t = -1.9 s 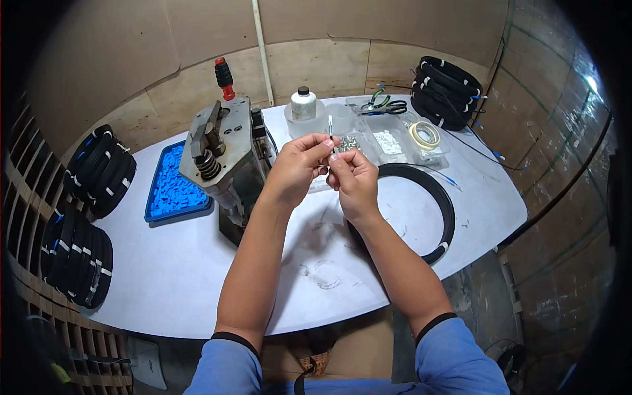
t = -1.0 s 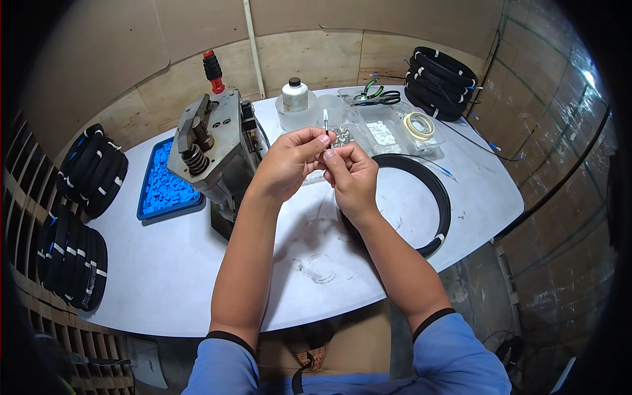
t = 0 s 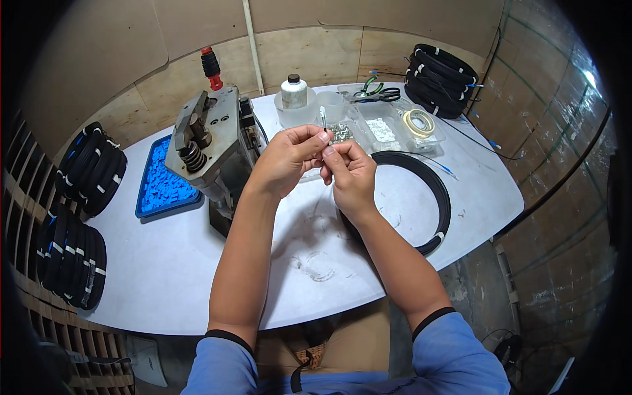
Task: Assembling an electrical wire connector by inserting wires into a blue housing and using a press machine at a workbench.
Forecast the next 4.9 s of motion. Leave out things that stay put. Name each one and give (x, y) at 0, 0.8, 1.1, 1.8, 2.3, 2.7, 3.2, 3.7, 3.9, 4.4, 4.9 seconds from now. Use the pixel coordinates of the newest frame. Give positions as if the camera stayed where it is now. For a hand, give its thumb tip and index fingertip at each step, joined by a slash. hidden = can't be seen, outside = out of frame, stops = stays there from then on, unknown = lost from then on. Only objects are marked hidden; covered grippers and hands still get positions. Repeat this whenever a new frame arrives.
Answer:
black cable with white connector tip: (324, 121) (336, 125) (330, 122) stops

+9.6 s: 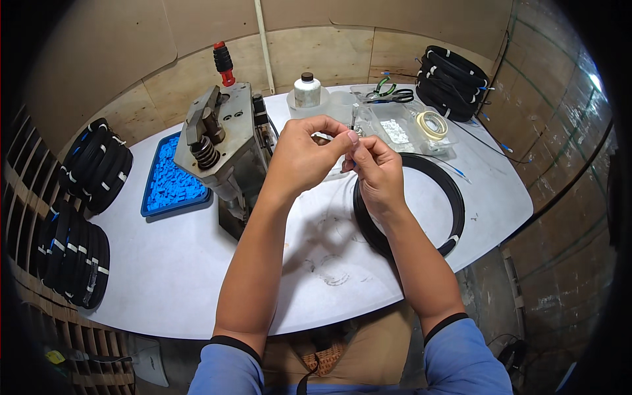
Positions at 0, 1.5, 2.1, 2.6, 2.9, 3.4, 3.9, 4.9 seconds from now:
left hand: (352, 136)/(346, 139) (354, 134)/(357, 141) (350, 128)/(355, 141) (347, 127)/(351, 135) (345, 125)/(349, 134) (343, 126)/(348, 138) (344, 126)/(347, 136) (355, 133)/(360, 143)

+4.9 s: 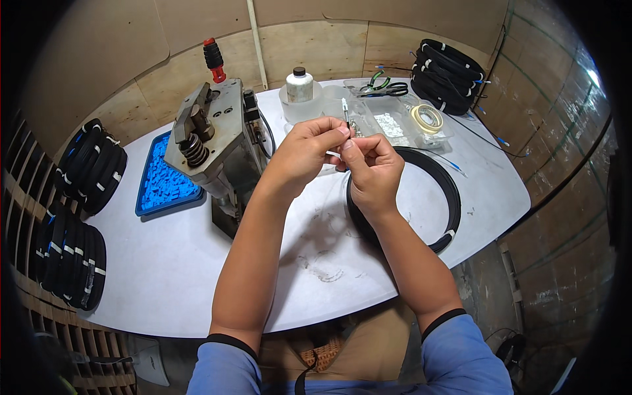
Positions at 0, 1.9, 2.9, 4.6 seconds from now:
black cable with white connector tip: (347, 115) (364, 113) (365, 125) hidden
left hand: (346, 127)/(351, 137) (337, 114)/(326, 129) (152, 149)/(152, 145) (173, 150)/(174, 142)
right hand: (348, 143)/(348, 146) (360, 135)/(360, 140) (366, 138)/(360, 137) unknown

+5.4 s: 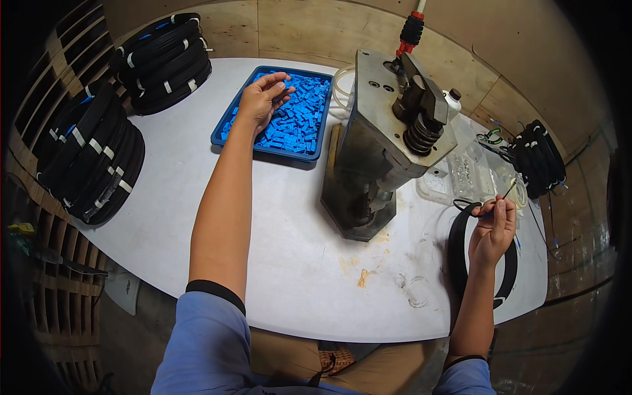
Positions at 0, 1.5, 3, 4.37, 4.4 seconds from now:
black cable with white connector tip: (508, 193) (516, 193) (517, 179) (500, 192) (500, 192)
small blue connector housing: (286, 84) (288, 86) (526, 123) (511, 176) (511, 176)
left hand: (285, 84)/(286, 76) (288, 90)/(288, 78) (525, 127)/(526, 105) (513, 179)/(512, 165) (512, 180)/(512, 165)
right hand: (502, 203)/(498, 198) (512, 202)/(507, 195) (512, 193)/(506, 190) (501, 193)/(494, 203) (501, 193)/(494, 203)

